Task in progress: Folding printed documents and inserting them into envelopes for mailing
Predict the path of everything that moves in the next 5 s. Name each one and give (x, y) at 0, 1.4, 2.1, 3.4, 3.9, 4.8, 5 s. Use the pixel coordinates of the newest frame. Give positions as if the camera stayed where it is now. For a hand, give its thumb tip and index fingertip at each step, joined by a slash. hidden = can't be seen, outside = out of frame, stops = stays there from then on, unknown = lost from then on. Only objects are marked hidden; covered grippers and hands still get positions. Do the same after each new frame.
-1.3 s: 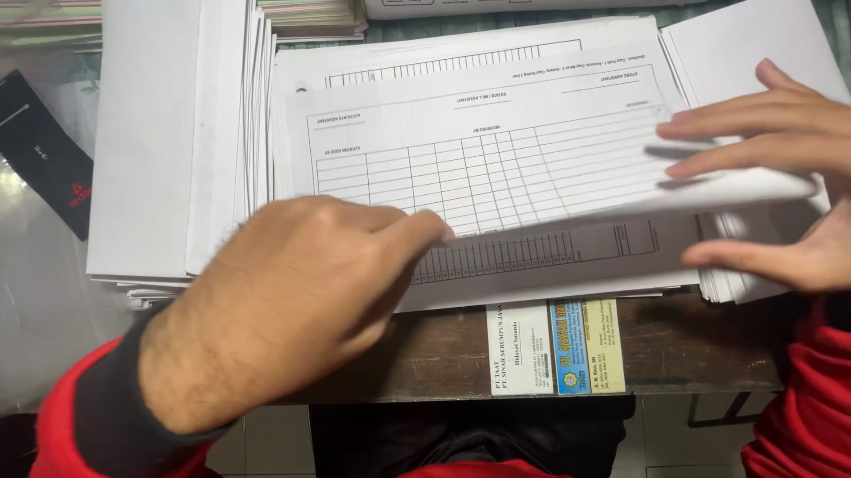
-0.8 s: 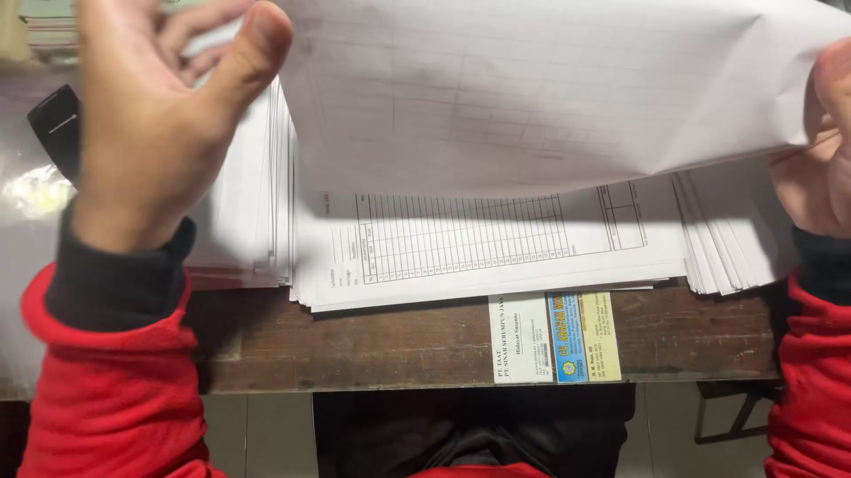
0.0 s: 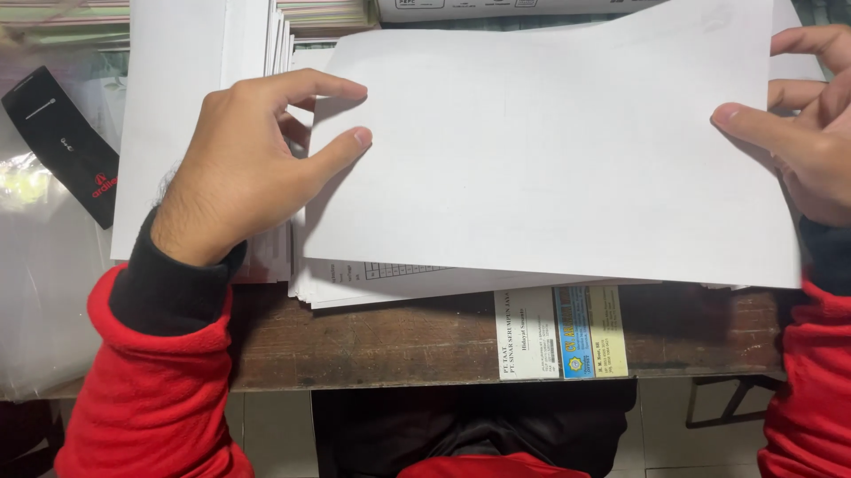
white printed stock issue form: (548, 155) (573, 228) (518, 262) (473, 284) (499, 285) (504, 277) (504, 278)
left hand: (362, 137)/(362, 101) (492, 330)/(506, 230) (468, 299)/(487, 284) (421, 175)/(431, 100) (459, 232)/(459, 133) (453, 209)/(486, 144) (454, 210)/(488, 148)
right hand: (721, 111)/(769, 48) (819, 103)/(773, 24) (603, 149)/(604, 117) (542, 191)/(558, 163) (544, 168)/(548, 153) (550, 153)/(552, 146) (553, 146)/(556, 143)

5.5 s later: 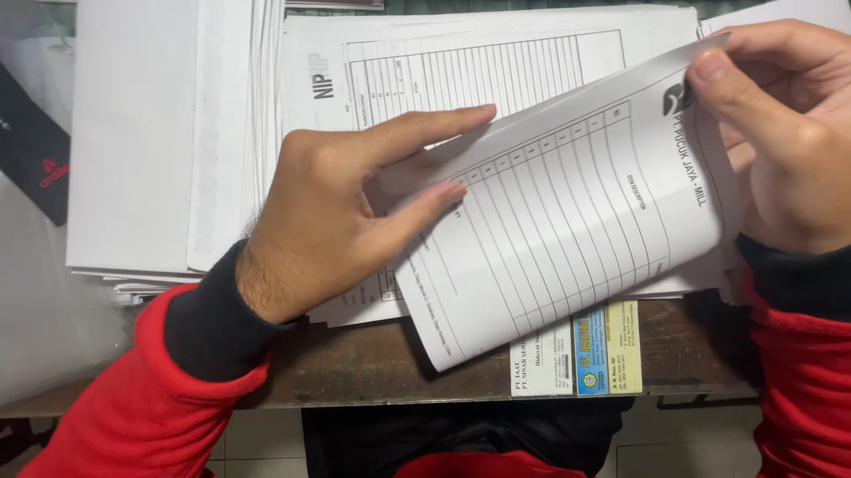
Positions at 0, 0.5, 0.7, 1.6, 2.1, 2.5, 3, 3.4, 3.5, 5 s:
white printed stock issue form: (558, 219) (540, 201) (541, 196) (552, 184) (547, 178) (532, 185) (521, 197) (517, 195) (513, 206) (508, 201)
left hand: (463, 193)/(479, 114) (437, 136)/(439, 87) (436, 121)/(437, 75) (421, 133)/(419, 75) (426, 124)/(426, 74) (420, 113)/(417, 73) (421, 118)/(419, 82) (414, 118)/(418, 95) (418, 124)/(427, 106) (410, 112)/(412, 71)
right hand: (691, 61)/(702, 51) (710, 62)/(725, 45) (694, 65)/(708, 49) (739, 49)/(734, 33) (725, 46)/(732, 28) (697, 73)/(706, 26) (673, 95)/(657, 63) (643, 105)/(606, 94) (635, 121)/(598, 114) (641, 120)/(633, 77)

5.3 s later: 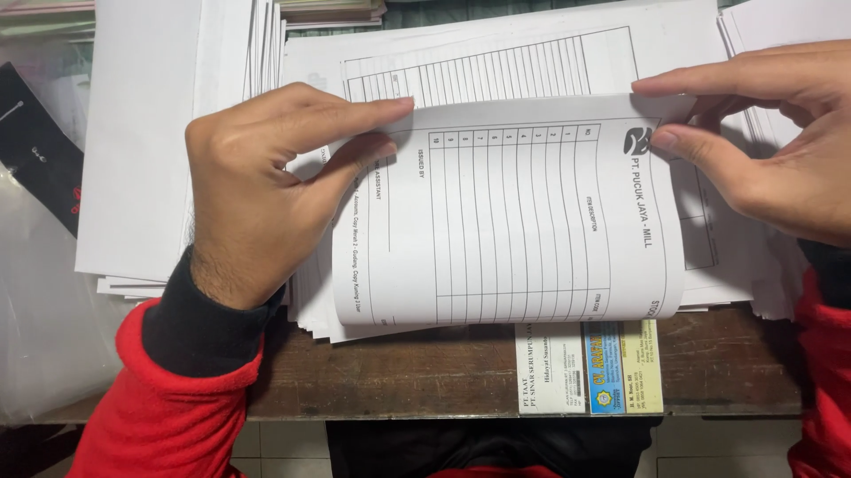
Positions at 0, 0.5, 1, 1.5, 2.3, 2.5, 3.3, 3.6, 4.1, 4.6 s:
left hand: (402, 136)/(402, 105) (414, 154)/(407, 117) (404, 150)/(403, 123) (422, 163)/(423, 153) (397, 219)/(407, 166) (420, 244)/(459, 187) (465, 280)/(482, 211) (457, 264)/(476, 214) (458, 290)/(479, 213) (442, 327)/(481, 207)
right hand: (649, 128)/(644, 85) (650, 114)/(635, 81) (653, 115)/(622, 90) (618, 120)/(597, 130) (637, 131)/(591, 151) (634, 142)/(597, 159) (492, 284)/(623, 171) (496, 290)/(605, 163) (514, 320)/(636, 207) (585, 320)/(666, 230)

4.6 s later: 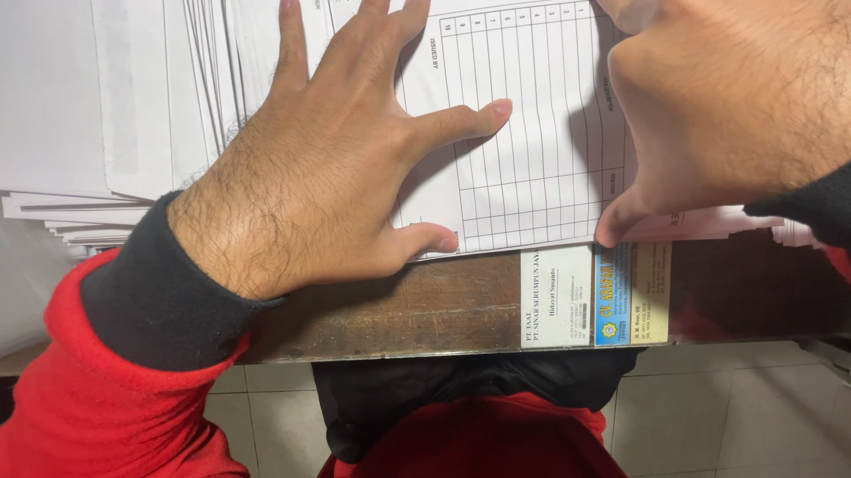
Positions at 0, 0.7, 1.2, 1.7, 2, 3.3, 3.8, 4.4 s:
white printed stock issue form: (525, 133) (533, 128) (530, 127) (525, 125) (534, 104) (511, 45) (523, 53) (527, 46)
left hand: (447, 257)/(500, 105) (407, 267)/(503, 107) (505, 260)/(500, 110) (515, 261)/(562, 167) (533, 202)/(555, 178) (468, 152)/(509, 133) (461, 197)/(512, 114) (452, 135)/(512, 126)
right hand: (603, 248)/(711, 141) (668, 244)/(671, 76) (664, 240)/(674, 80) (670, 240)/(648, 47) (698, 201)/(669, 45) (652, 77)/(641, 13) (687, 35)/outside (634, 148)/(606, 83)

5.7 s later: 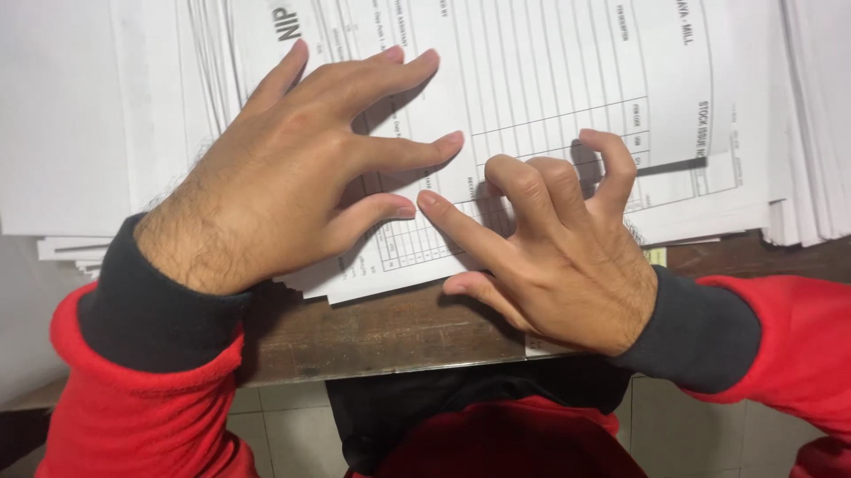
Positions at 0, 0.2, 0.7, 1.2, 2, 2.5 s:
white printed stock issue form: (532, 80) (542, 83) (544, 86) (541, 81) (539, 84) (561, 83)
left hand: (415, 217)/(456, 145) (411, 218)/(455, 148) (412, 214)/(453, 145) (432, 193)/(435, 78) (482, 202)/(535, 122) (497, 122)/(544, 110)
right hand: (437, 289)/(436, 194) (523, 248)/(535, 179) (711, 168)/(722, 149) outside/(729, 2) (704, 143)/(639, 140) (635, 153)/(619, 118)

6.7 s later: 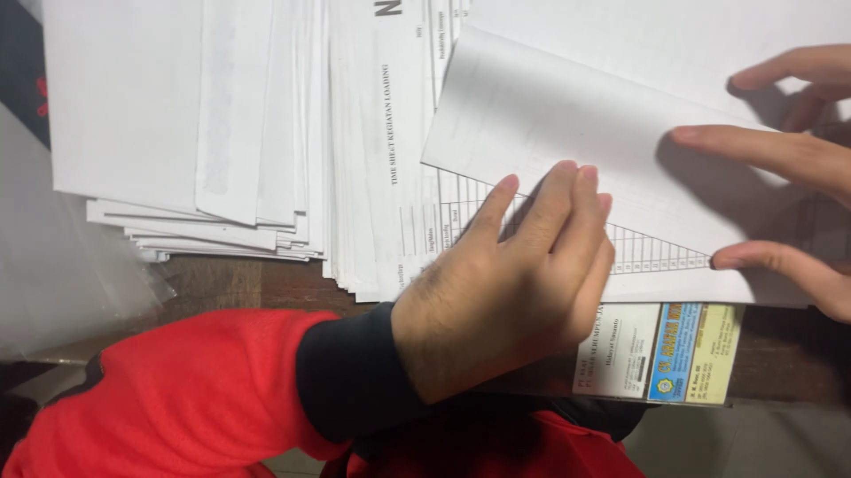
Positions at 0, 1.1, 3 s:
left hand: (582, 230)/(595, 204) (576, 214)/(602, 185) (576, 219)/(579, 199)
right hand: (708, 254)/(683, 134) (712, 277)/(629, 114) unknown

